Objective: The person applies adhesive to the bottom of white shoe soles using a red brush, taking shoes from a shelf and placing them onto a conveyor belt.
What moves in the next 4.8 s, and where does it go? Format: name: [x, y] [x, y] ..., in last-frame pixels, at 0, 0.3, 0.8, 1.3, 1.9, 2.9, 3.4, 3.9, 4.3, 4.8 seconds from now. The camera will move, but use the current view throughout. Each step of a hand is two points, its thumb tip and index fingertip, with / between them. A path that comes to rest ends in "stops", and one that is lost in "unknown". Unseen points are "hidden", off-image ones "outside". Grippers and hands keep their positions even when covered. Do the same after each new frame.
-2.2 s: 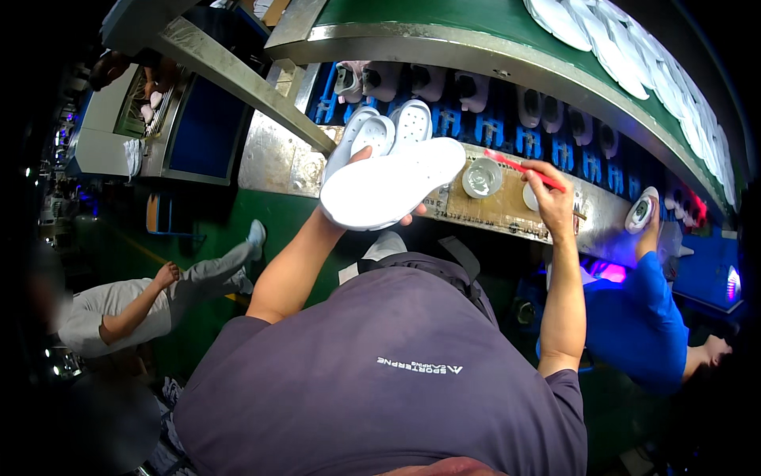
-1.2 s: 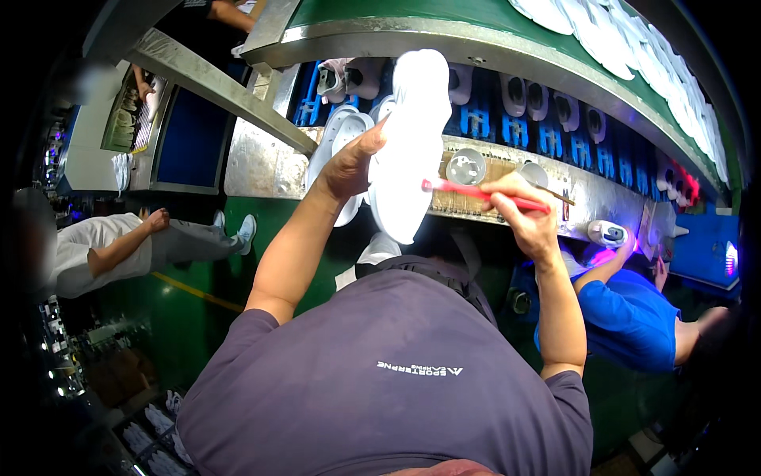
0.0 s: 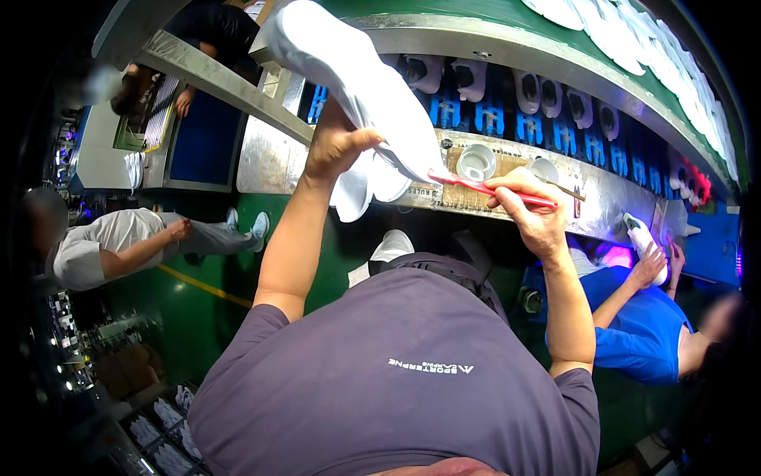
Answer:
red brush: [492, 190] [483, 183] [537, 162] [524, 183] [491, 164] [481, 136] [503, 116] [462, 155] [461, 166] [446, 166]
white shoe sole: [363, 89] [359, 169] [385, 89] hidden hidden hidden hidden hidden hidden hidden
white shoe sole: [354, 188] [354, 188] [354, 188] [354, 188] [356, 164] [358, 192] [392, 168] [359, 117] [323, 98] [328, 114]
left hand: [379, 136]/[378, 84] [429, 175]/[405, 116] [414, 134]/[409, 100] outside [361, 154]/[352, 143] [347, 151]/[400, 188] [374, 159]/[412, 128] [357, 115]/[381, 79] [329, 99]/[352, 69] [392, 169]/[377, 119]
right hand: [500, 192]/[491, 186] [491, 182]/[478, 178] [560, 179]/[548, 158] [534, 189]/[528, 179] [490, 163]/[491, 162] [485, 136]/[478, 131] [513, 123]/[504, 112] [469, 157]/[457, 146] [470, 171]/[460, 161] [455, 163]/[441, 158]

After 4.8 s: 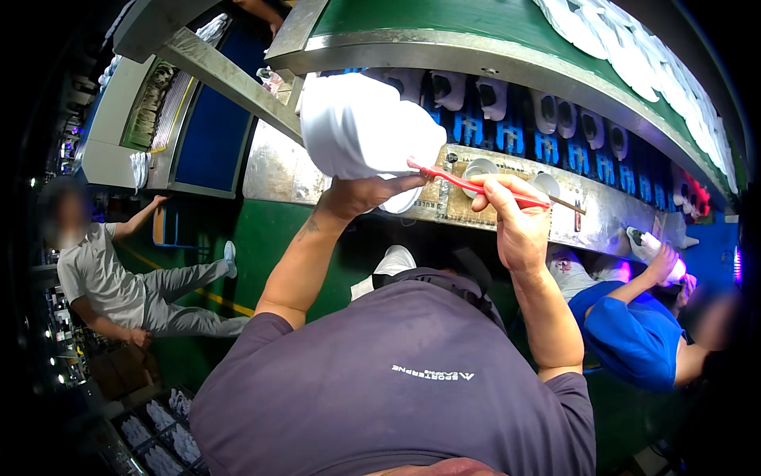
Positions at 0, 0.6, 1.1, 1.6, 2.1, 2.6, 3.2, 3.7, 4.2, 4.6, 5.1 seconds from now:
red brush: [478, 187] [483, 170] [506, 146] [522, 149] [596, 186] [522, 199] [510, 176] [498, 160] [496, 135] [485, 201] [499, 184]
white shoe sole: [369, 129] [348, 118] [423, 171] [411, 208] [539, 35] hidden hidden hidden hidden hidden hidden
white shoe sole: [401, 198] [401, 198] [401, 198] [401, 198] [401, 198] [406, 156] [397, 171] [388, 189] [378, 196] [393, 140] [383, 117]
left hand: [420, 187]/[408, 135] [414, 171]/[383, 116] [393, 125]/[419, 129] [394, 152]/[440, 191] [510, 15]/[516, 14] [406, 144]/[391, 138] [389, 167]/[411, 158] [386, 156]/[435, 167] [373, 160]/[425, 179] [379, 130]/[409, 115] [374, 126]/[385, 95]
right hand: [488, 185]/[473, 179] [493, 166]/[481, 164] [514, 149]/[503, 140] [533, 150]/[521, 145] [608, 196]/[602, 182] [528, 200]/[523, 196] [514, 176]/[511, 176] [507, 160]/[500, 159] [502, 134]/[492, 133] [495, 199]/[482, 197] [508, 184]/[499, 179]

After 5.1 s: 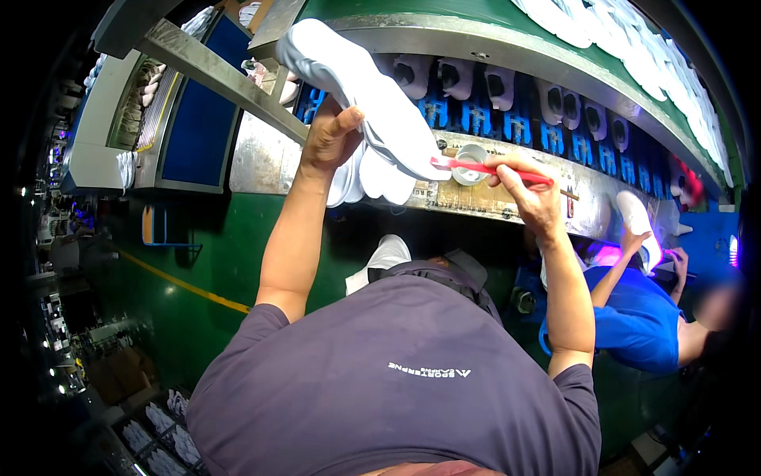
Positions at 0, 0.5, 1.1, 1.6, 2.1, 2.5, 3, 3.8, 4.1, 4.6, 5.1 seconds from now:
red brush: [491, 170] [476, 177] [474, 153] [552, 155] [508, 178] [483, 167] [506, 147] [473, 115] [463, 164] [477, 160] [460, 170]
white shoe sole: [366, 100] [386, 164] [384, 138] outside hidden hidden hidden hidden hidden hidden hidden
white shoe sole: [339, 144] [339, 144] [339, 144] [339, 144] [339, 144] [338, 153] [375, 172] [360, 172] [388, 138] [368, 104] [359, 151]
left hand: [359, 112]/[370, 80] [410, 148]/[405, 108] [431, 150]/[405, 88] outside [355, 50]/[355, 35] [333, 151]/[325, 139] [337, 160]/[375, 149] [326, 136]/[397, 147] [366, 136]/[391, 103] [344, 112]/[369, 79] [403, 172]/[395, 112]
right hand: [500, 170]/[491, 165] [491, 172]/[474, 168] [487, 149]/[471, 147] [564, 163]/[556, 151] [514, 177]/[509, 176] [480, 163]/[480, 162] [512, 147]/[504, 143] [478, 112]/[469, 112] [471, 162]/[460, 160] [488, 162]/[476, 156] [471, 165]/[455, 165]

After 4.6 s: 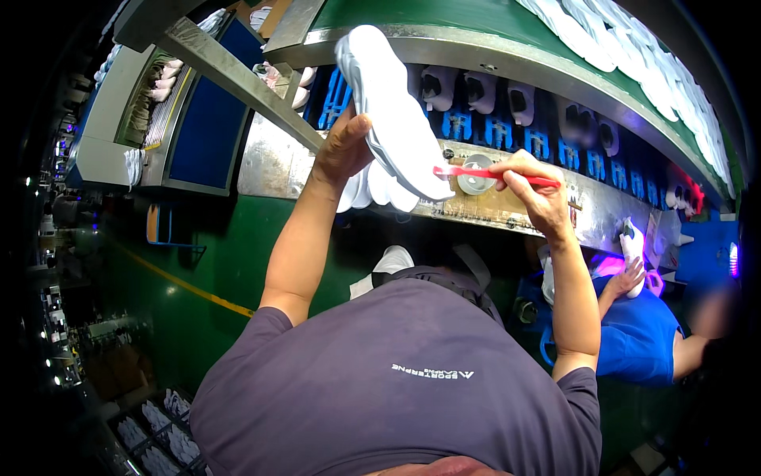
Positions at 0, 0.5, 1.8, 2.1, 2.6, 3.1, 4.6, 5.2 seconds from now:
red brush: [496, 175] [480, 185] [568, 179] [517, 190] [492, 173] [495, 159] [488, 199] [493, 169]
white shoe sole: [392, 114] [383, 161] hidden hidden hidden hidden hidden hidden
white shoe sole: [418, 156] [418, 156] [418, 156] [410, 159] [400, 155] [403, 134] [401, 126] [354, 93]
left hand: [367, 121]/[389, 88] [424, 185]/[418, 124] outside [414, 140]/[399, 125] [388, 165]/[402, 149] [379, 132]/[417, 118] [378, 131]/[406, 106] [390, 141]/[384, 98]
right hand: [506, 178]/[495, 171] [491, 180]/[475, 179] [578, 186]/[572, 174] [522, 188]/[517, 186] [489, 171]/[488, 170] [500, 162]/[496, 157] [490, 193]/[477, 192] [501, 168]/[491, 165]

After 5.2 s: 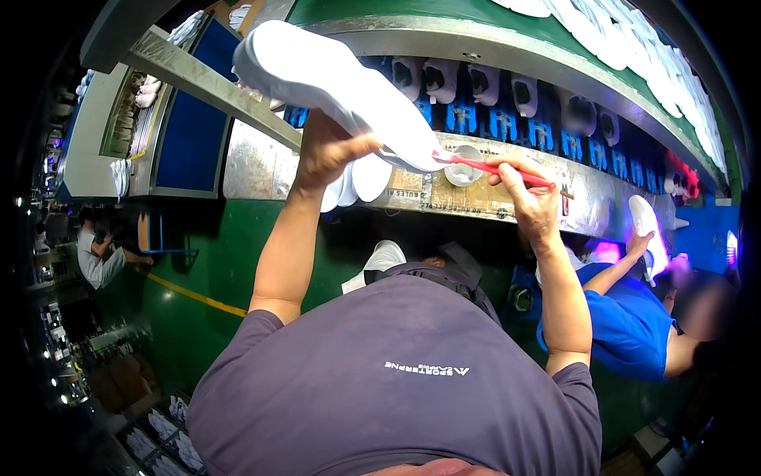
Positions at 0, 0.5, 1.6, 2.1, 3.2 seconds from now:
red brush: [493, 169] [473, 207] [523, 172] [484, 166] [465, 176]
white shoe sole: [339, 95] [378, 163] hidden hidden hidden
white shoe sole: [338, 152] [338, 152] [338, 152] [330, 161] [419, 213]
left hand: [382, 146]/[373, 96] [418, 150]/[391, 90] outside [331, 160]/[321, 145] [408, 165]/[451, 200]
right hand: [502, 168]/[491, 165] [495, 202]/[474, 196] [533, 176]/[528, 165] [484, 163]/[484, 163] [473, 179]/[462, 174]

